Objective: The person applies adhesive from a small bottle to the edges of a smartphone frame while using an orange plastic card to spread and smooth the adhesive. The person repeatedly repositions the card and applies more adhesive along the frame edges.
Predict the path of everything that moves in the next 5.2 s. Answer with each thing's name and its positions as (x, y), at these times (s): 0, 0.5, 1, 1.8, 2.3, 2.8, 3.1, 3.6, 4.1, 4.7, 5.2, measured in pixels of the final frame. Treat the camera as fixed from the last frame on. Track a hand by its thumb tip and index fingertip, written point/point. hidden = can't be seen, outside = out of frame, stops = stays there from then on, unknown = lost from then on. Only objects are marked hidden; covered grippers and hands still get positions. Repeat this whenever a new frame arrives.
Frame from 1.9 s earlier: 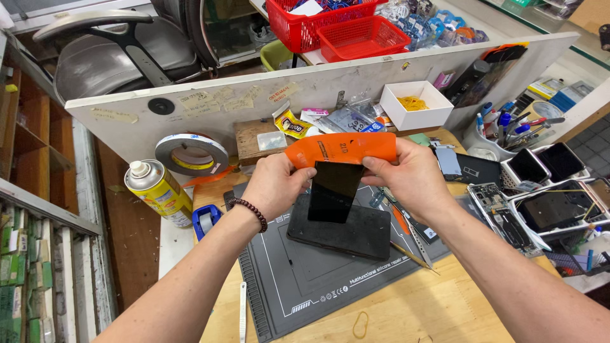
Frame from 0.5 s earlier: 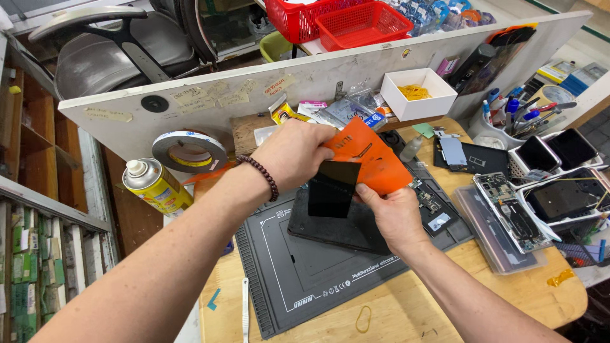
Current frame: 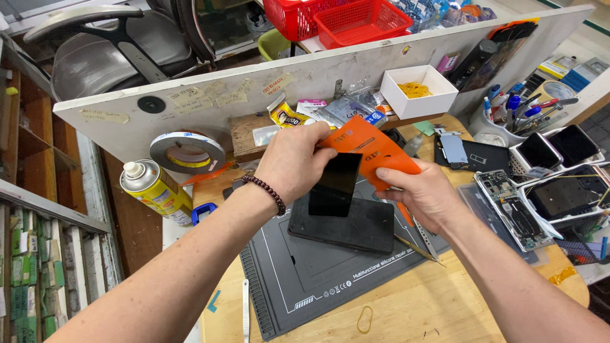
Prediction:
orange plastic card: (370, 150) (355, 141) (344, 139) (353, 140) (370, 149) (378, 157) (367, 170) (364, 172) stops
small translucent squeeze bottle: (413, 146) hidden hidden hidden hidden (415, 145) (404, 140) (386, 139) (383, 141) (385, 137) (387, 144)
left hand: (332, 152)/(326, 145) (324, 152)/(317, 144) (319, 151)/(312, 145) (328, 149)/(316, 144) (331, 146)/(322, 146) (329, 152)/(324, 145) (316, 165)/(320, 158) (323, 165)/(325, 159) stops
right hand: (383, 171)/(376, 162) (366, 167)/(367, 163) (356, 165)/(358, 152) (363, 169)/(368, 162) (428, 141)/(418, 126) (406, 154)/(413, 143) (399, 155)/(397, 120) (380, 154)/(370, 131) (380, 159)/(370, 136) (379, 155)/(371, 132) (382, 158)/(373, 137)

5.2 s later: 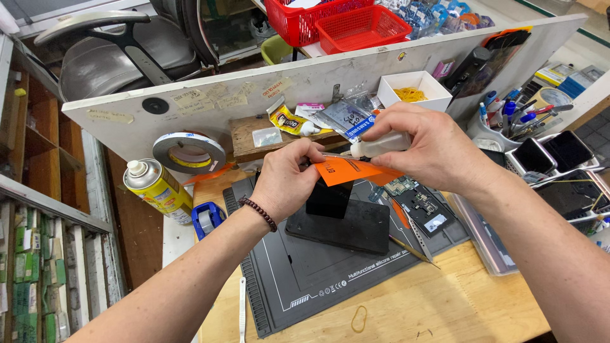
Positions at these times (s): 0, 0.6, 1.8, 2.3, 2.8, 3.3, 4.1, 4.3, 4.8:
orange plastic card: (357, 171) (358, 171) (366, 166) (365, 152) (364, 151) (352, 153) (346, 157) (348, 154) (343, 153)
small translucent squeeze bottle: (382, 146) (391, 147) (406, 152) stops
left hand: (320, 164)/(320, 159) (320, 164)/(320, 159) (321, 158)/(316, 148) (322, 149)/(313, 144) (324, 151)/(317, 146) (315, 151)/(308, 143) (306, 157)/(300, 157) (311, 154)/(297, 156) (306, 158)/(304, 160)
right hand: (377, 160)/(369, 139) (387, 157)/(382, 135) (401, 159)/(416, 148) (376, 176)/(372, 155) (365, 175)/(364, 163) (356, 177)/(359, 169) (351, 181)/(355, 178) (353, 184)/(354, 179) (354, 181)/(360, 177)

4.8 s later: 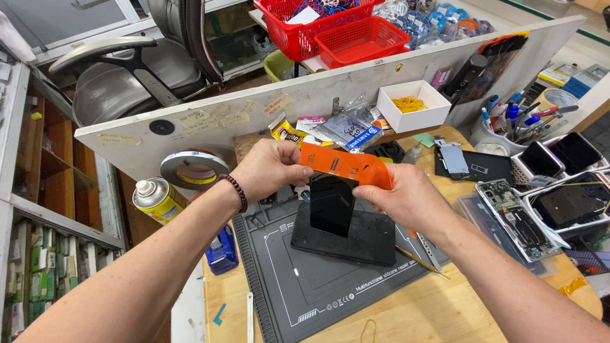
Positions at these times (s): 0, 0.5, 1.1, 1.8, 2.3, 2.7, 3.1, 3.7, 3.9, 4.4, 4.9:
orange plastic card: (345, 165) (346, 168) (348, 169) (349, 171) (347, 179) (352, 178) (343, 180) (347, 168) (341, 167) (343, 171) (342, 176)
left hand: (309, 171)/(307, 173) (310, 171)/(308, 168) (312, 172)/(297, 172) (308, 176)/(313, 167) (305, 180)/(304, 176) (309, 175)/(300, 174) (306, 179)/(303, 174) (302, 178)/(302, 170) (303, 182)/(298, 181) (304, 182)/(303, 176) (303, 185)/(298, 183)

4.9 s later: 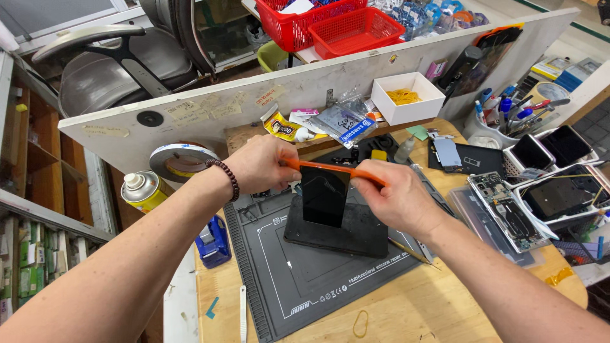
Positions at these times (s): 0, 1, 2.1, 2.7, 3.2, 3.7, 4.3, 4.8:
orange plastic card: (335, 169) (342, 166) (351, 164) (390, 177) (394, 189) (358, 167) (351, 157) (352, 164)
black smartphone screen with frame: (324, 195) (325, 196) (329, 197) (346, 188) (346, 196) (337, 206) (334, 194) (335, 196)
left hand: (297, 178)/(292, 176) (298, 173)/(289, 171) (312, 177)/(311, 165) (336, 190)/(343, 176) (339, 194)/(339, 177) (322, 166)/(320, 166) (316, 157)/(314, 159) (311, 170)/(306, 175)
right hand: (356, 186)/(360, 183) (350, 191)/(353, 186) (360, 192)/(361, 198) (388, 190)/(385, 177) (393, 192)/(392, 178) (362, 181)/(368, 170) (362, 182)/(369, 174) (369, 183)/(374, 179)

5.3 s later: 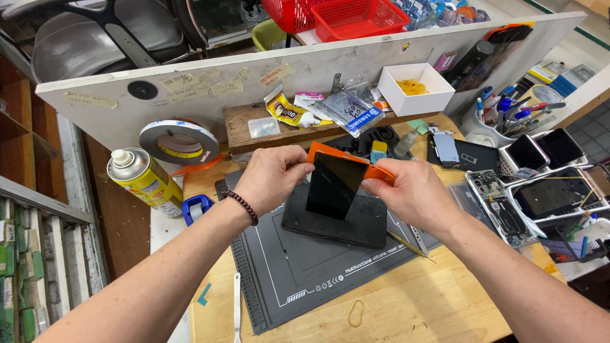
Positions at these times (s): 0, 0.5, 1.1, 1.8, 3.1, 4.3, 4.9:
orange plastic card: (351, 159) (378, 152) (362, 163) (359, 187) (365, 214) (363, 229) (366, 234)
black smartphone screen with frame: (335, 186) (344, 173) (330, 178) (336, 181) (341, 185) (341, 190) (340, 191)
left hand: (310, 168)/(304, 170) (328, 185)/(323, 173) (322, 154)/(325, 133) (327, 166)/(330, 150) (350, 171)/(333, 159) (343, 164)/(327, 163) (342, 165)/(325, 164)
right hand: (367, 186)/(370, 183) (378, 176)/(374, 172) (353, 187)/(352, 181) (357, 189)/(356, 182) (358, 194)/(367, 192) (348, 202)/(353, 196) (351, 204)/(349, 196)

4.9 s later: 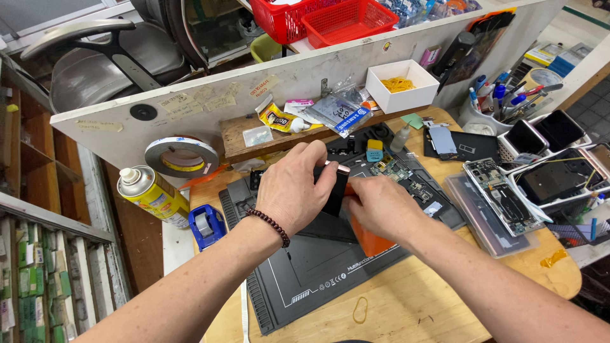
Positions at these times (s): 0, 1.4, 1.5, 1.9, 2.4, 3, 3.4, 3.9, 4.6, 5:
orange plastic card: (367, 232) (357, 179) (358, 192) (347, 183) (325, 195) (322, 204) (320, 201) (331, 156) (324, 146) (324, 146)
black smartphone screen with frame: (335, 191) (313, 179) (319, 192) (312, 194) (313, 197) (303, 198) (307, 202) (310, 188) stops
small translucent squeeze bottle: (399, 139) (400, 154) (382, 162) (365, 159) (355, 188) (341, 193) (341, 192) (367, 134) (339, 177) (347, 177)
left hand: (335, 165)/(319, 166) (297, 153)/(270, 157) (295, 158)/(271, 162) (277, 162)/(264, 172) (275, 165)/(264, 172) (265, 169)/(258, 176) (266, 167)/(259, 176) (274, 152)/(261, 177) (269, 152)/(259, 178) (269, 150)/(260, 176)
right hand: (350, 203)/(348, 196) (390, 163)/(400, 148) (377, 178)/(379, 157) (356, 172)/(353, 152) (356, 203)/(352, 176) (346, 209)/(338, 186) (347, 208)/(338, 186) (365, 151)/(367, 121) (340, 189)/(335, 172) (346, 189)/(343, 170)

